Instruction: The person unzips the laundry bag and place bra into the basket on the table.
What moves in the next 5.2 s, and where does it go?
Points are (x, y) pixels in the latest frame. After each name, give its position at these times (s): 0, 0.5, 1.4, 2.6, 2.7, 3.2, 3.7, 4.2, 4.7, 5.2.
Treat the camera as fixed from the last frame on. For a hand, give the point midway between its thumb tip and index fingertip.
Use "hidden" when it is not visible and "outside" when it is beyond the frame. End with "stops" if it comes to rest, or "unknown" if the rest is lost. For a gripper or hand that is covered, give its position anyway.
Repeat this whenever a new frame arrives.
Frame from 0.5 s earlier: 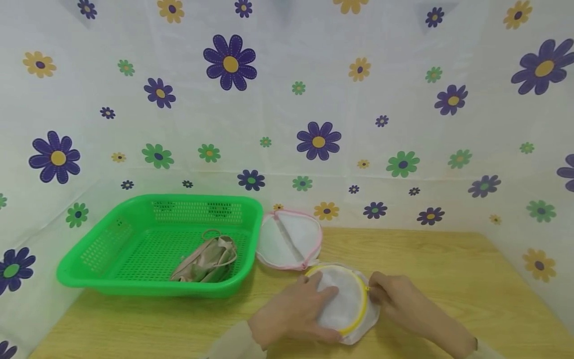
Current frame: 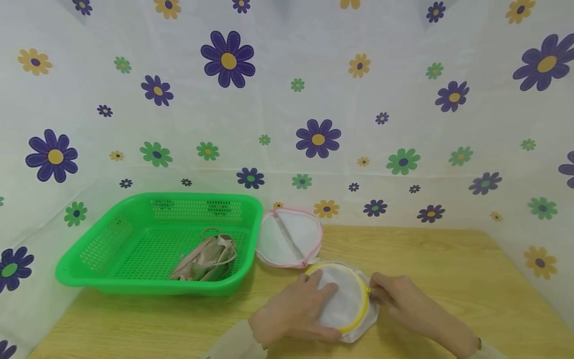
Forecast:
right hand: (358, 286) (358, 288) (360, 290) (360, 297) (360, 297) (360, 297) (360, 299) (358, 299) (358, 303) (360, 291)

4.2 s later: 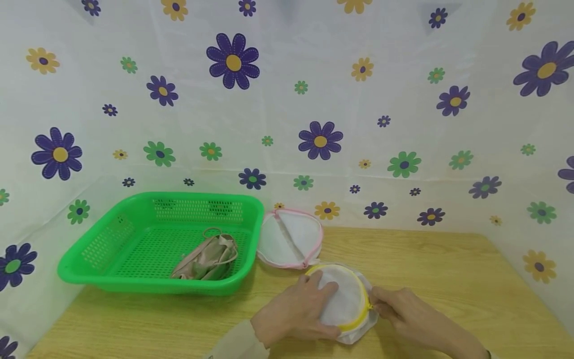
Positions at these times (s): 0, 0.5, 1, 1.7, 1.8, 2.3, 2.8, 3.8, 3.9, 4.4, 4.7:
white mesh laundry bag with yellow zipper: (342, 301) (341, 301) (343, 297) (345, 292) (345, 292) (344, 293) (344, 293) (346, 291) (350, 294) stops
left hand: (327, 300) (327, 301) (328, 299) (325, 299) (324, 299) (324, 300) (323, 300) (327, 300) (328, 297) (340, 293) (343, 295)
right hand: (359, 300) (359, 304) (361, 292) (361, 283) (362, 285) (365, 289) (364, 291) (362, 290) (368, 288) (373, 287) (366, 285)

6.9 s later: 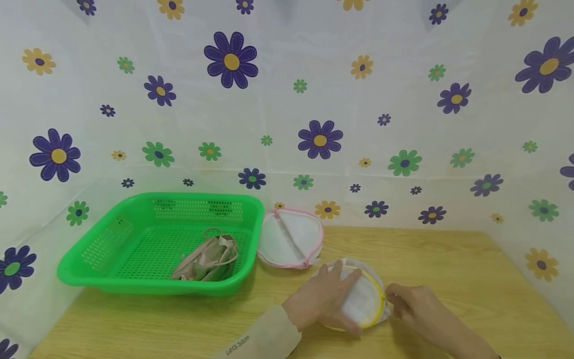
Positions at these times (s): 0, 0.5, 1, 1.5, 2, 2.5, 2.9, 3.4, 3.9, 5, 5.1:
left hand: (346, 293) (346, 294) (346, 294) (346, 294) (346, 294) (345, 294) (345, 296) (340, 311) (344, 303) stops
right hand: (372, 292) (374, 296) (372, 299) (376, 304) (376, 305) (377, 310) (382, 304) (386, 291) (381, 290) (385, 295) (386, 296)

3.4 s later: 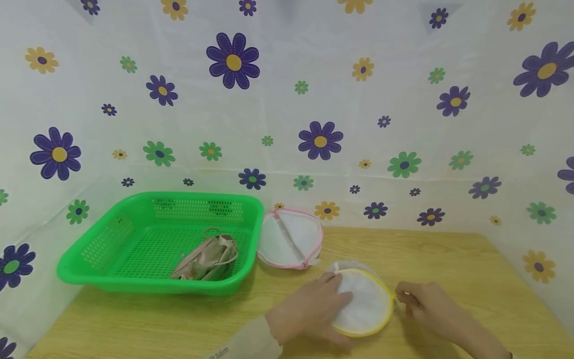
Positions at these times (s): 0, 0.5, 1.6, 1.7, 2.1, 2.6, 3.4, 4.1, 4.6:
left hand: (339, 311) (343, 304) (342, 302) stops
right hand: (385, 291) (380, 291) (384, 296) (385, 297) (385, 298) (385, 299) (389, 305) (386, 298) (387, 299)

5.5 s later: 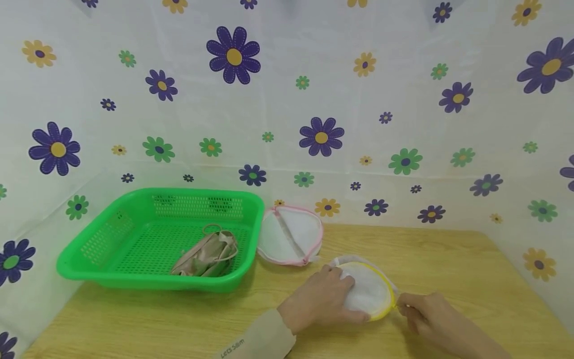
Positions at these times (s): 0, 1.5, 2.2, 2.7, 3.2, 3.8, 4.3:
right hand: (391, 304) (388, 311) (387, 313) (386, 315) (383, 316) (379, 317) (375, 321)

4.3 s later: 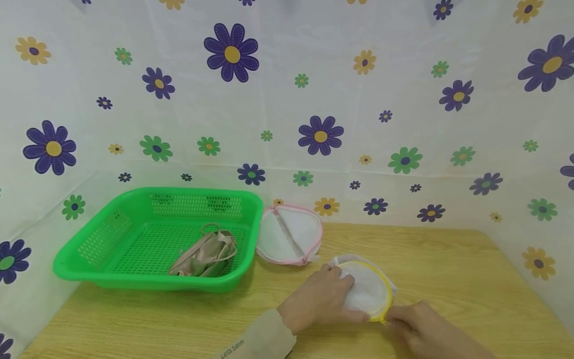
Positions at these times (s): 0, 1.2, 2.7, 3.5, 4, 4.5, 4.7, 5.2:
right hand: (375, 321) (391, 302) (389, 309) (389, 314) (384, 316) (380, 319) (380, 321) (377, 323)

